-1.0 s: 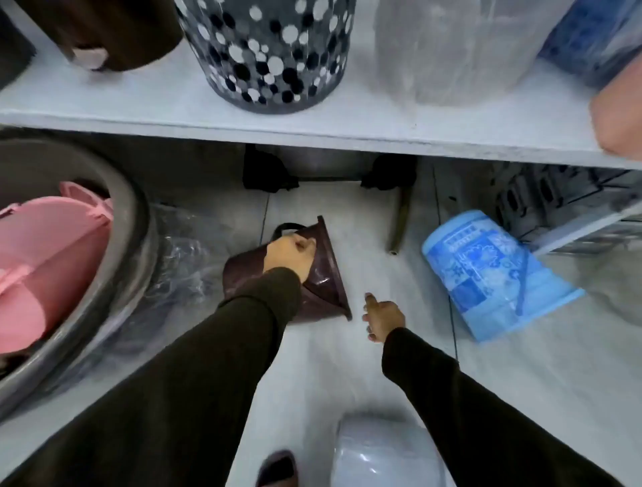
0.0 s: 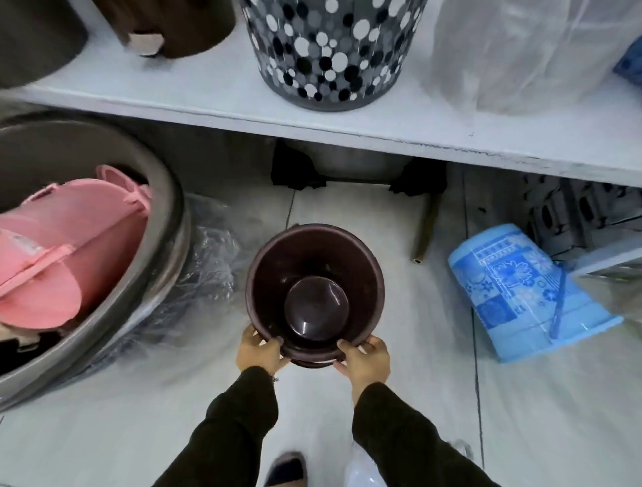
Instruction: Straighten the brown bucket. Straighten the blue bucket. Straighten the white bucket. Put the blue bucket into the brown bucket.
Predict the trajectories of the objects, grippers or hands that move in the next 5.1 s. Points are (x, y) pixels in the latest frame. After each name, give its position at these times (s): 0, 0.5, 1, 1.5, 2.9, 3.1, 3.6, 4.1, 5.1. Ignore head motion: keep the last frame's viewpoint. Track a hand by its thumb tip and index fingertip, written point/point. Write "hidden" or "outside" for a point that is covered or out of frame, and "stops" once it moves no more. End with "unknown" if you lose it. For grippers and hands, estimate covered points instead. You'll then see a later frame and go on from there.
blue patterned bucket: (526, 292) (526, 292) (526, 292) (551, 301) (555, 337) (555, 337) (555, 337) (555, 337) (541, 306)
white bucket: (369, 468) (369, 468) (369, 468) (369, 468) (410, 477) (401, 467) (420, 422) (424, 429) (424, 429)
left hand: (282, 346)/(266, 326) (314, 314)/(312, 287) (534, 369)/(521, 344) (540, 335)/(527, 325) outside/(472, 462) outside/(452, 476) outside outside/(374, 463) (488, 316)/(467, 303)
right hand: (338, 344)/(354, 337) (424, 346)/(436, 352) outside (616, 316)/(614, 302) outside outside outside outside (608, 337)/(603, 319)

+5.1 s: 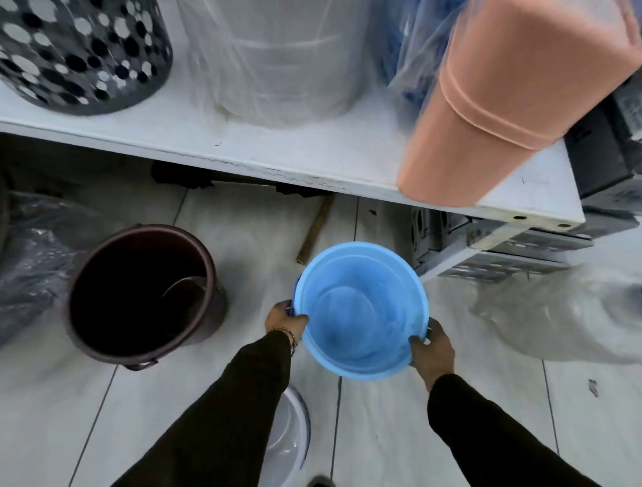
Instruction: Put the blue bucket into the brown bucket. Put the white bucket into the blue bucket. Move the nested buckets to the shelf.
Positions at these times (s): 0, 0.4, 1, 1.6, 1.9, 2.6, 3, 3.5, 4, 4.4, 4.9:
brown bucket: (146, 295) (146, 295) (146, 295) (146, 295) (146, 295) (146, 295) (146, 295) (146, 295) (139, 306) (104, 317) hidden
blue patterned bucket: (360, 310) (312, 312) outside (118, 293) (119, 300) (119, 300) (119, 300) (119, 300) (136, 294) (105, 305) hidden
white bucket: (281, 438) (281, 438) (281, 438) (281, 438) (281, 438) (268, 405) (184, 333) (118, 270) (165, 300) (144, 309) outside
left hand: (304, 321)/(297, 308) (233, 372)/(216, 351) outside (53, 345)/(31, 345) (119, 418)/(104, 424) (192, 466)/(197, 449) (9, 440)/(7, 418) (3, 308)/outside (94, 337)/(125, 354) (54, 376)/(46, 378) unknown
right hand: (413, 339)/(419, 321) (394, 309)/(392, 281) (117, 240)/(128, 210) (192, 313)/(217, 279) (254, 381)/(272, 352) (301, 418)/(299, 398) (212, 325)/(217, 290) (127, 260)/(140, 215) (183, 297)/(190, 282) (162, 304)/(165, 288) unknown

